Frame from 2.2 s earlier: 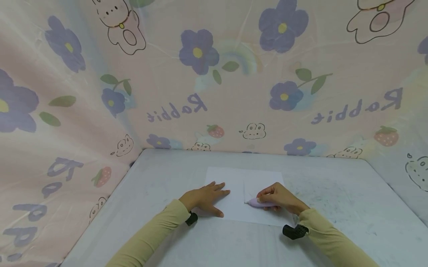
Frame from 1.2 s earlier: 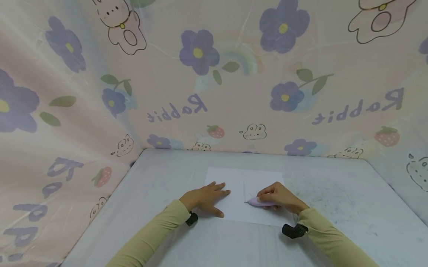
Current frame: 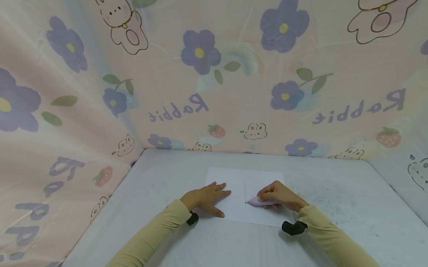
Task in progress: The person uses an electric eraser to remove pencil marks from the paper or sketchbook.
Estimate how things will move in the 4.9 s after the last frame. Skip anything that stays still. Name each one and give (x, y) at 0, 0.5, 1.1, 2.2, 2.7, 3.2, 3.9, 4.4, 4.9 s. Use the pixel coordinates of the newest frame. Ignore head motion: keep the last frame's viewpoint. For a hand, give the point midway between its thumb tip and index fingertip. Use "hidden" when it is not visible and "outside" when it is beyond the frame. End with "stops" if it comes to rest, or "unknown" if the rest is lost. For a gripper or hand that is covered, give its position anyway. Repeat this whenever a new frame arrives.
lavender electric eraser: (259, 202) (259, 200) (259, 203) (259, 203) (259, 203) (259, 198) (259, 193) stops
right hand: (261, 200) (260, 199) (260, 201) (260, 201) (260, 201) (260, 197) (260, 192) stops

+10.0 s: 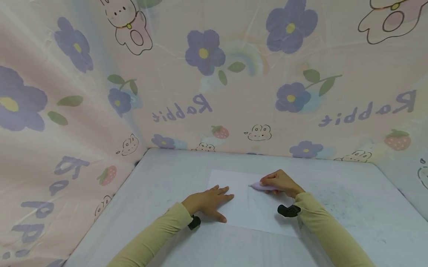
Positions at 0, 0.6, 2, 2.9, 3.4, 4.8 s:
lavender electric eraser: (263, 187) (262, 189) (262, 190) (262, 189) (262, 193) (262, 198)
right hand: (263, 184) (263, 187) (263, 188) (262, 186) (262, 191) (262, 196)

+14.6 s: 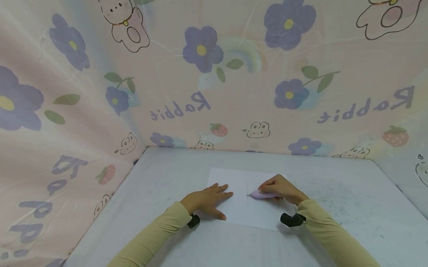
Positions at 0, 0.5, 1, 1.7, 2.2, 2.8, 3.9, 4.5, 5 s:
lavender electric eraser: (261, 194) (262, 193) (262, 192) (261, 188) (262, 185) (262, 187) (261, 193) (263, 189) (267, 191)
right hand: (262, 192) (263, 190) (263, 189) (262, 185) (263, 183) (263, 185) (262, 190) (263, 186) (267, 189)

